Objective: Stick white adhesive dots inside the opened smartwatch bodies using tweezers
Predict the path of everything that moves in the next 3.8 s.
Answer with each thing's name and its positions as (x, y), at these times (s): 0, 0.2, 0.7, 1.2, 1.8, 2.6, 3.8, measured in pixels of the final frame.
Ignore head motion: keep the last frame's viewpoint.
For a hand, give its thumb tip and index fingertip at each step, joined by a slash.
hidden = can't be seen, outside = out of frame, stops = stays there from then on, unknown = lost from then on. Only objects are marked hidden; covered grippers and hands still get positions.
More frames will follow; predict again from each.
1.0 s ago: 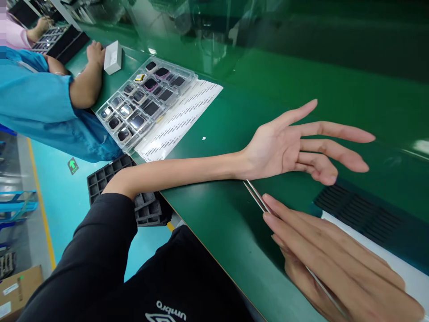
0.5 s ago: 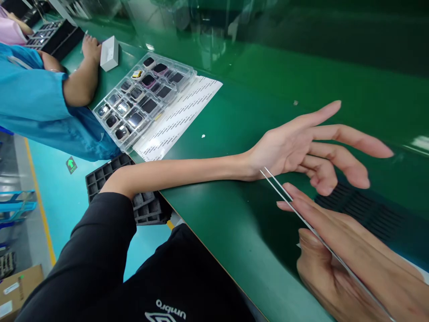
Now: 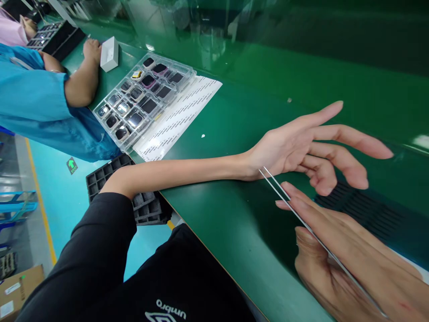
metal tweezers: (322, 242) (322, 243) (322, 242) (315, 250) (313, 257) (323, 242) (311, 262)
left hand: (331, 112)/(406, 153) (337, 111)/(412, 151) (337, 113)/(407, 150) (309, 107)/(380, 134) (306, 104)/(378, 134) (310, 96)/(388, 135) (330, 99)/(359, 135)
right hand: (294, 223)/(288, 197) (296, 223)/(292, 194) (291, 224)/(287, 195) (284, 228)/(289, 214) (285, 229)/(304, 218) (288, 219)/(299, 201) (294, 245)/(280, 231)

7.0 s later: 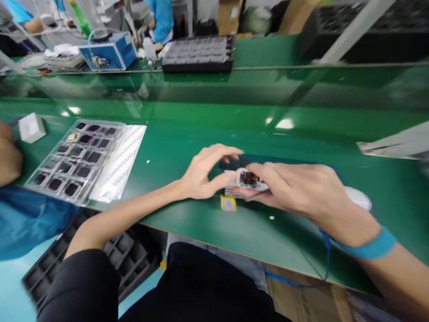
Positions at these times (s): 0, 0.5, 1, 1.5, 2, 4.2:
metal tweezers: hidden (264, 208) (264, 207) (264, 207) (274, 196) (260, 202)
opened white smartwatch body with yellow battery: (249, 180) (237, 182) (237, 185) (235, 185) (239, 183) (236, 181)
left hand: (238, 178)/(243, 159) (241, 175)/(250, 177) (239, 180)/(247, 178) (236, 184)/(241, 186) (239, 180)/(247, 181) (238, 181)/(238, 177)
right hand: (240, 185)/(251, 174) (252, 190)/(236, 177) (249, 191)/(239, 171) (247, 187)/(235, 174) (255, 181)/(241, 166) (260, 185)/(243, 168)

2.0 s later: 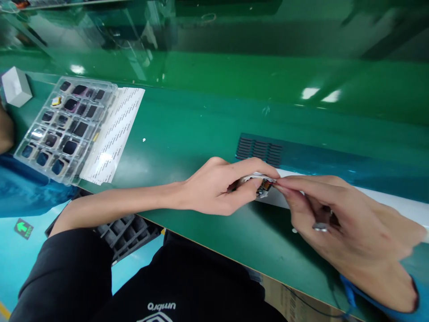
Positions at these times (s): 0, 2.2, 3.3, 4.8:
metal tweezers: (322, 221) (293, 227) (320, 209) (343, 213)
opened white smartwatch body with yellow battery: (261, 186) (257, 183) (259, 199) (270, 208)
left hand: (263, 183)/(274, 182) (260, 182)/(261, 175) (262, 206)/(272, 197) (274, 215)/(286, 206)
right hand: (285, 184)/(274, 165) (294, 191)/(279, 173) (267, 190)/(269, 199) (284, 200)/(267, 193)

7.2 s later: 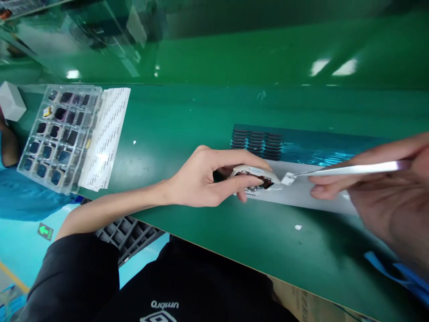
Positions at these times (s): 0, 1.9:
left hand: (264, 185)/(269, 180) (263, 183)/(276, 174)

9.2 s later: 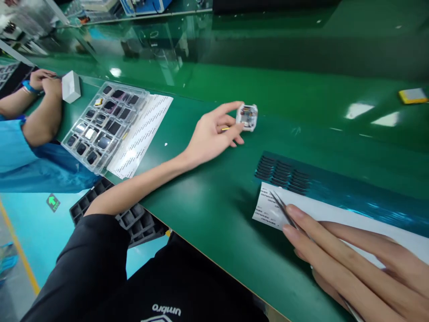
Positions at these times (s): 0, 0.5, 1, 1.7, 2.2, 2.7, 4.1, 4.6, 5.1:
metal tweezers: (312, 251) (314, 264) (292, 287) (306, 287) (285, 261) hidden (351, 276) (342, 284) (341, 301)
opened white smartwatch body with yellow battery: (247, 117) (221, 86) stops
opened white smartwatch body with yellow battery: (416, 96) (416, 96) outside (321, 107) (296, 183) (278, 189) (274, 216) (275, 228) (274, 237)
left hand: (243, 127)/(245, 107) (223, 116)/(228, 102) outside (313, 107)/(319, 98) (293, 176)/(278, 177) (292, 188)/(267, 178) (288, 220)/(283, 214) (287, 231)/(291, 234) (287, 245)/(288, 243)
right hand: (310, 248)/(290, 230) (312, 255)/(278, 234) (287, 283)/(258, 251) (311, 292)/(267, 246) (277, 247)/(258, 235) unknown

